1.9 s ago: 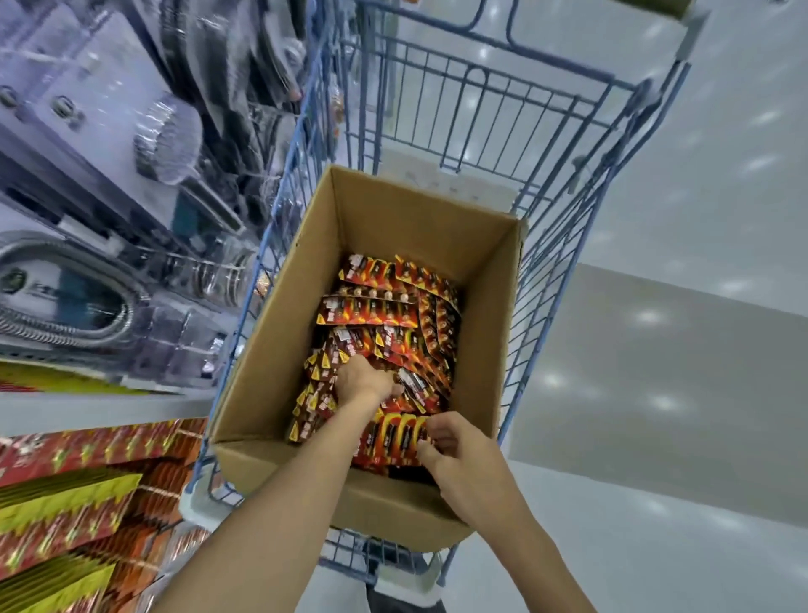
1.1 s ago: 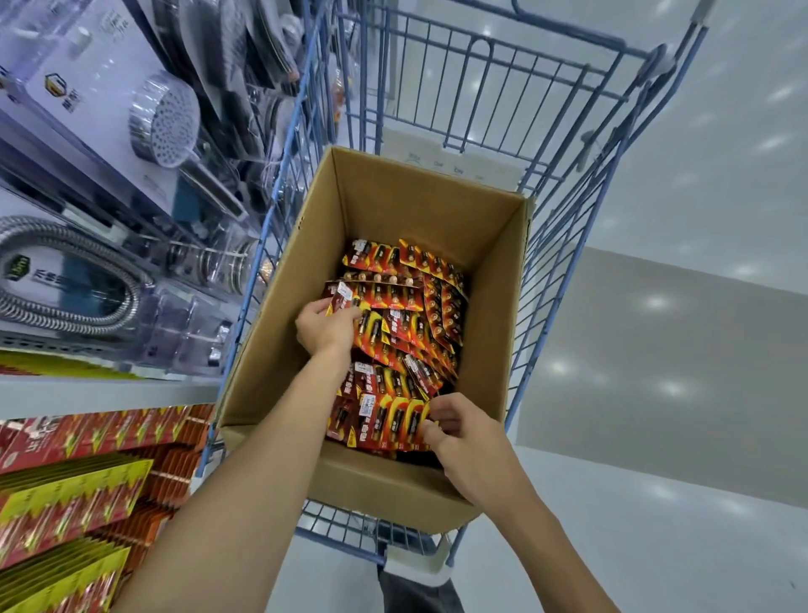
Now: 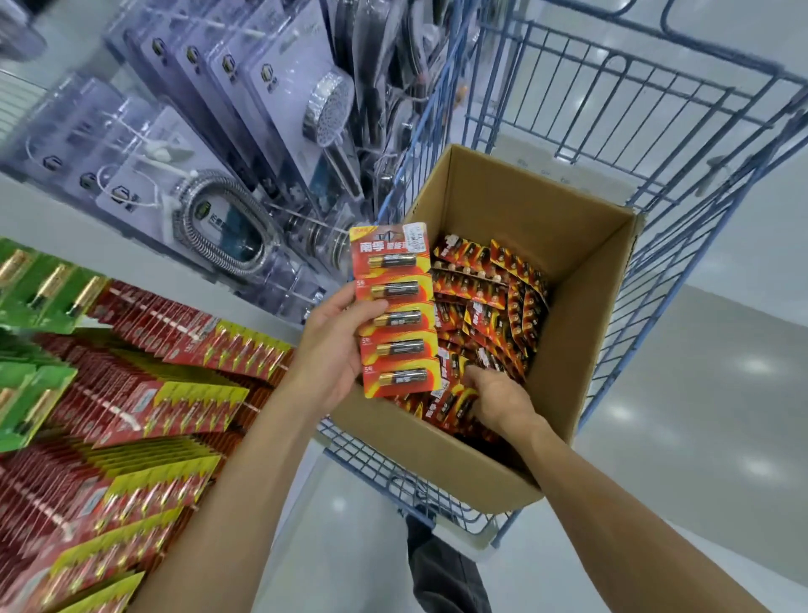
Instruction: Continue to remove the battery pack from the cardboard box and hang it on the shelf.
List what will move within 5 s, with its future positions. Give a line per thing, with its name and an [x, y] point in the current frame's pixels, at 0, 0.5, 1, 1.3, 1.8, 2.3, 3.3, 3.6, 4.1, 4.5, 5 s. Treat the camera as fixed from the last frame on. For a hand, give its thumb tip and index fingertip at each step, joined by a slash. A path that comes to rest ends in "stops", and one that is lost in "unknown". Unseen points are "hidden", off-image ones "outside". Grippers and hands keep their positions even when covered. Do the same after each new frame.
red and yellow battery pack: [395, 310] [328, 334] [12, 465] outside outside hidden hidden hidden hidden hidden hidden
red and yellow battery pack: [452, 399] [465, 366] hidden hidden hidden hidden hidden hidden hidden hidden hidden
left hand: [385, 307]/[392, 286] [258, 352]/[276, 315] unknown
right hand: [481, 402]/[462, 381] [484, 340]/[468, 324] outside unknown

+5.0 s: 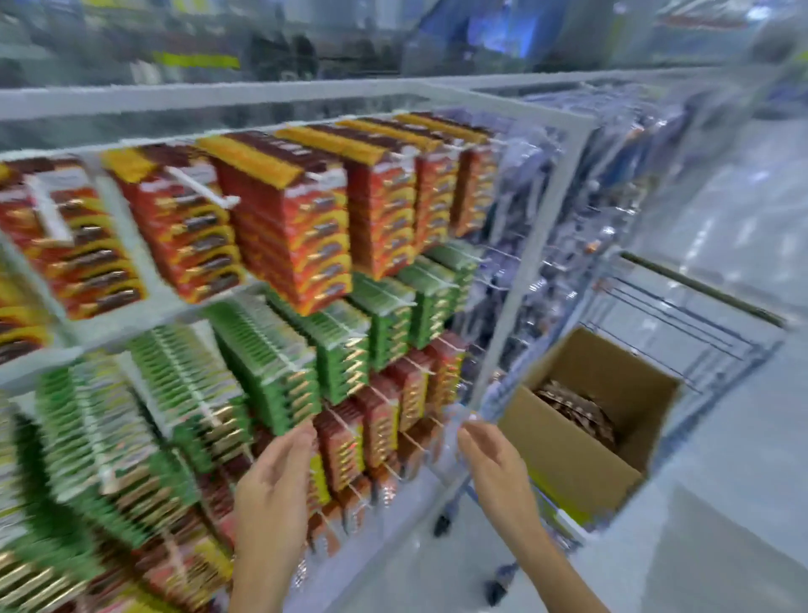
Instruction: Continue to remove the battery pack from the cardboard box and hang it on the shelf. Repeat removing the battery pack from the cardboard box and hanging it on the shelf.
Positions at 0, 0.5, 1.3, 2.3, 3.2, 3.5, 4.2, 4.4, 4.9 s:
red and yellow battery pack: hidden hidden [593, 368] [572, 394] [574, 382] [573, 388] [559, 384] [557, 381] [581, 352]
red and yellow battery pack: hidden hidden hidden [579, 388] [568, 398] [565, 398] [591, 394] [605, 389] [647, 348]
left hand: [309, 430]/[320, 428] [512, 417]/[522, 412] [584, 376]/[580, 380] [572, 397]/[568, 399] [568, 385]/[564, 383] [566, 392]/[562, 388] [554, 384]/[552, 382] [552, 378]/[551, 377] [577, 347]/[576, 346]
right hand: [458, 427]/[453, 420] [639, 466]/[636, 462] [668, 400]/[665, 396] [640, 386]/[636, 384] [588, 399]/[592, 415] [579, 398]/[601, 420] [597, 394]/[595, 409] [609, 386]/[606, 403] [644, 361]/[642, 355]

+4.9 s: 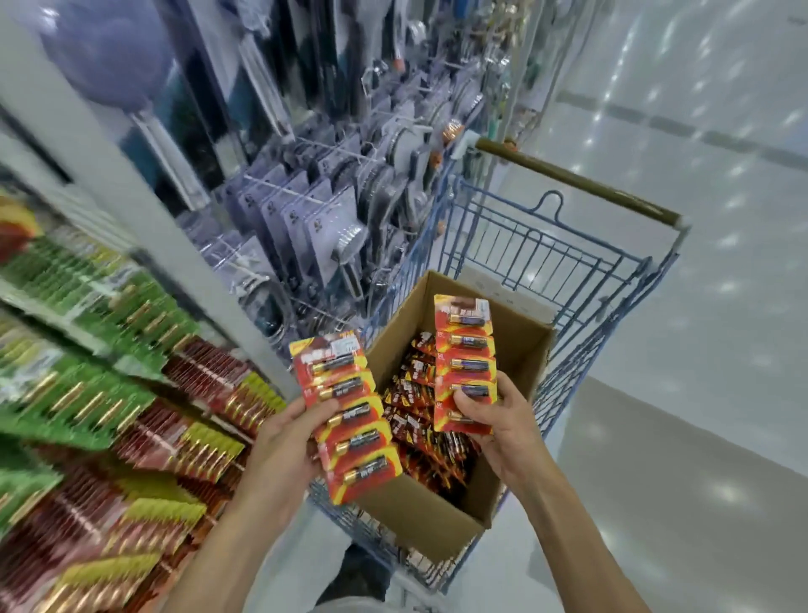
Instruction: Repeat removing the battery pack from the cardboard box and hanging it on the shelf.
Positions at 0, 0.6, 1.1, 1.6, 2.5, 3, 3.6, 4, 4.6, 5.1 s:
red and yellow battery pack: [346, 416] outside hidden hidden hidden hidden hidden hidden hidden hidden
red and yellow battery pack: [465, 364] [141, 587] hidden hidden hidden hidden hidden hidden hidden hidden
left hand: [337, 410]/[344, 398] outside unknown
right hand: [452, 401]/[462, 370] [136, 585]/[139, 562] unknown

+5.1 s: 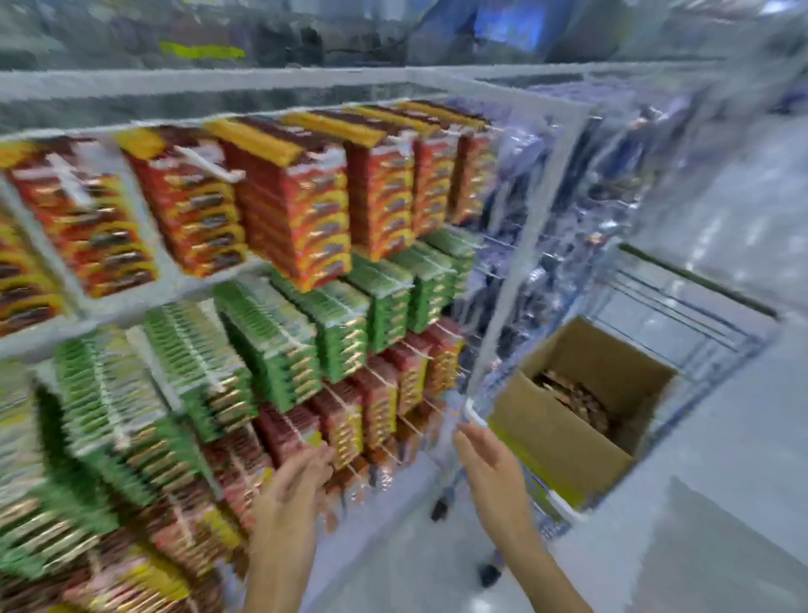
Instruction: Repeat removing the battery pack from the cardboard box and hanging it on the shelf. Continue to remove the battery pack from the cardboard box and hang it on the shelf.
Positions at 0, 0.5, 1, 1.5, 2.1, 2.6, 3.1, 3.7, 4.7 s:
red and yellow battery pack: hidden hidden hidden [584, 368] [564, 399] [571, 384] [584, 360] [591, 355] [589, 301]
red and yellow battery pack: hidden hidden hidden hidden hidden [591, 379] [577, 386] [571, 385] [651, 324]
left hand: [327, 457]/[340, 452] [520, 423]/[526, 420] [584, 381]/[590, 378] [576, 369]/[578, 376] [568, 392]/[547, 389] [571, 386]/[564, 384] [588, 368]/[575, 362] [602, 361]/[579, 362] [581, 291]/[573, 284]
right hand: [456, 436]/[450, 429] [652, 461]/[646, 456] [679, 431]/[674, 427] [657, 387]/[653, 383] [643, 391]/[642, 387] [630, 396]/[629, 398] [594, 409]/[590, 398] [582, 412]/[570, 394] [661, 309]/[635, 314]

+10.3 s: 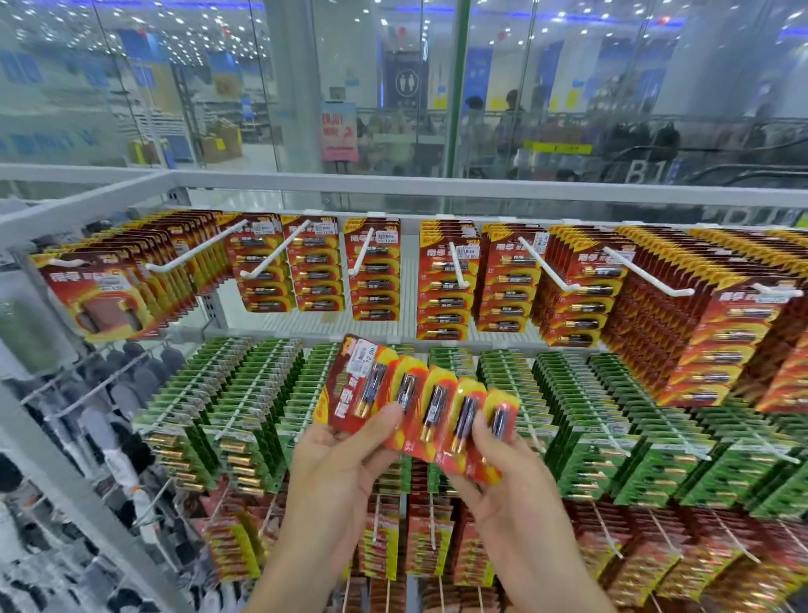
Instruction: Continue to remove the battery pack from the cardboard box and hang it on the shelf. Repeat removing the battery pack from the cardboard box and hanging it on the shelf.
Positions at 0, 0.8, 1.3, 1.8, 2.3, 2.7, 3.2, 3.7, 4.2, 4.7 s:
red and yellow battery pack: [417, 408] [450, 438] [474, 366] [467, 368] [452, 305] [443, 298] [443, 298] hidden hidden hidden
left hand: [403, 424]/[392, 400] [426, 403]/[423, 375] [320, 429]/[338, 415] [318, 466]/[334, 450] [320, 453]/[336, 440] [337, 465]/[357, 451] [621, 590]/[655, 601] outside outside outside
right hand: [463, 423]/[457, 408] [464, 421]/[454, 405] [488, 356]/[479, 348] [473, 341]/[463, 339] [445, 283]/[456, 299] [487, 346]/[491, 352] outside outside outside outside

